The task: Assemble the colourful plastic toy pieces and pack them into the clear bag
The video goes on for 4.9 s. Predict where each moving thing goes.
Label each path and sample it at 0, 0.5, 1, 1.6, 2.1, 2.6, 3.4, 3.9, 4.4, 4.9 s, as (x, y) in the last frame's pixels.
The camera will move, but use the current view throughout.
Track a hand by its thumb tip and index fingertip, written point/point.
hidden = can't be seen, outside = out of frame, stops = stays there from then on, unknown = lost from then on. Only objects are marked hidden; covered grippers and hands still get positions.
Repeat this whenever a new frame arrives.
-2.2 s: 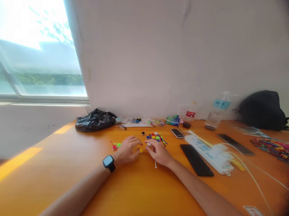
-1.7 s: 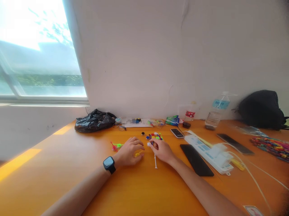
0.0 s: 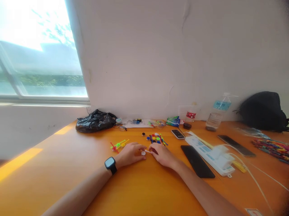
white toy disc: (144, 153) (143, 153) (143, 153) (144, 153) (144, 154) (145, 155) (127, 141) stops
white toy stick: (148, 152) (146, 149) (145, 150) (145, 152) (146, 153) (146, 153) (128, 139) stops
left hand: (144, 156)/(146, 150) (144, 149)/(146, 150) (141, 149)/(142, 151) (144, 153)/(143, 154) (146, 158)/(143, 157) (147, 162)/(145, 158) (143, 150)/(146, 143) (148, 161)/(149, 158) (132, 145)/(135, 146) (142, 152)/(146, 149)
right hand: (153, 152)/(150, 152) (145, 149)/(146, 150) (146, 149)/(146, 151) (147, 153)/(148, 154) (148, 154)/(149, 155) (149, 154)/(149, 156) (156, 144)/(153, 152) (155, 143)/(156, 150) (153, 150)/(152, 149) (153, 154)/(151, 146)

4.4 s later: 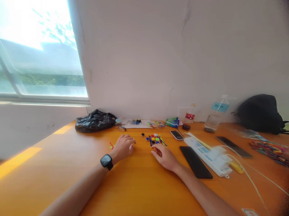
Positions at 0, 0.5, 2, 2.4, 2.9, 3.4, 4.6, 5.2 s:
blue toy disc: (148, 139) (148, 139) (148, 139) (148, 139) (140, 148) (142, 152) stops
blue toy stick: (150, 140) (150, 140) (150, 140) (150, 140) (146, 148) (145, 149) stops
left hand: (132, 145)/(135, 146) (141, 152)/(145, 149) (143, 154)/(145, 152) (143, 154)/(145, 151) (140, 151)/(143, 142) (143, 155)/(143, 145) (144, 152)/(145, 154) (144, 153)/(144, 155)

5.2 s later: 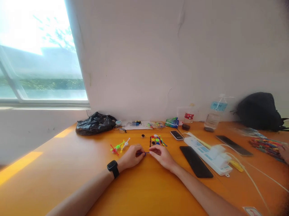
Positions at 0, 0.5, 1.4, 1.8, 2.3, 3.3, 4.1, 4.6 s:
blue toy disc: (144, 154) (144, 154) (143, 158) hidden hidden (128, 145) stops
blue toy stick: (146, 152) (145, 156) (146, 158) (145, 159) (139, 154) (129, 145) stops
black toy stick: (150, 142) (150, 142) (150, 142) (150, 142) (150, 142) (147, 155) (143, 139) (148, 141)
left hand: (144, 154)/(145, 156) (142, 147)/(145, 143) (149, 163)/(151, 158) (148, 163)/(149, 162) (136, 153)/(142, 153) (144, 154)/(147, 157) (139, 144)/(136, 150) (144, 150)/(141, 156)
right hand: (149, 152)/(149, 151) (152, 146)/(150, 150) (153, 149)/(153, 153) (151, 156)/(149, 147) (150, 156)/(149, 147) (152, 155)/(151, 156) (153, 150)/(152, 147) (148, 156)/(144, 147)

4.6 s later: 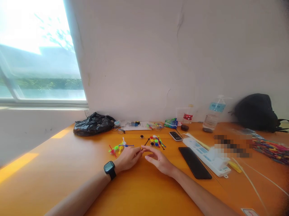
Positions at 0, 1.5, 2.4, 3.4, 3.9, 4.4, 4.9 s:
black toy stick: (146, 142) (143, 135) (142, 139) stops
black toy disc: (142, 136) (142, 137) (138, 139) (136, 140) stops
right hand: (146, 157)/(143, 148) (147, 141)/(143, 141) (148, 144)/(143, 143) (145, 145)/(140, 144) (145, 145)/(139, 144) (145, 147)/(140, 146) (147, 145)/(142, 144)

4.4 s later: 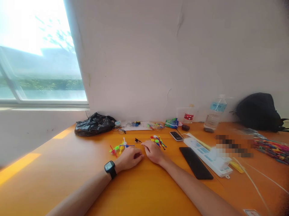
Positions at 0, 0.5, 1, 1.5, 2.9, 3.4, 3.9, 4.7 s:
black toy stick: (139, 140) (140, 139) (140, 140) (139, 141) (145, 145) (143, 149) (145, 144) (140, 154)
black toy disc: (136, 140) (136, 140) (136, 140) (136, 140) hidden (141, 154) stops
left hand: (142, 155)/(138, 160) (142, 155)/(138, 159) (141, 155)/(138, 160) (142, 155)/(138, 160) (140, 153)/(142, 150) (141, 156)/(146, 156) (139, 147)/(143, 143) (139, 156)/(141, 157)
right hand: (146, 147)/(141, 146) (147, 145)/(142, 144) (146, 147)/(142, 146) (146, 148)/(140, 147) (152, 145)/(153, 151) (148, 151)/(147, 152) (149, 147)/(146, 146) (147, 155)/(145, 156)

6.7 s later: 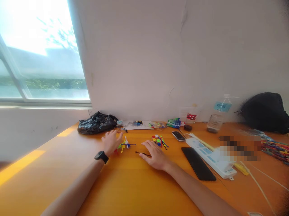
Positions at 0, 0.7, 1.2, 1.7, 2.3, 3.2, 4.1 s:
white toy stick: (126, 140) hidden hidden (138, 143) (143, 138) stops
green toy stick with disc: (120, 147) (129, 150) (137, 152) (137, 147) (140, 142) stops
red toy stick with disc: hidden hidden (136, 159) (137, 159) (140, 150) hidden hidden
clear plastic bag: hidden hidden hidden hidden (128, 126) (140, 159) (137, 166)
left hand: (122, 133)/(120, 134) (142, 144)/(145, 145) (139, 131)/(141, 134) (129, 128)/(132, 125) (132, 121)/(132, 123) (138, 141)/(130, 143) (138, 141)/(137, 145)
right hand: (142, 154)/(141, 145) (138, 169)/(140, 142) (137, 168)/(138, 144) (137, 178)/(132, 157) (140, 156)/(141, 154) (150, 139)/(143, 145) (144, 145)/(146, 150)

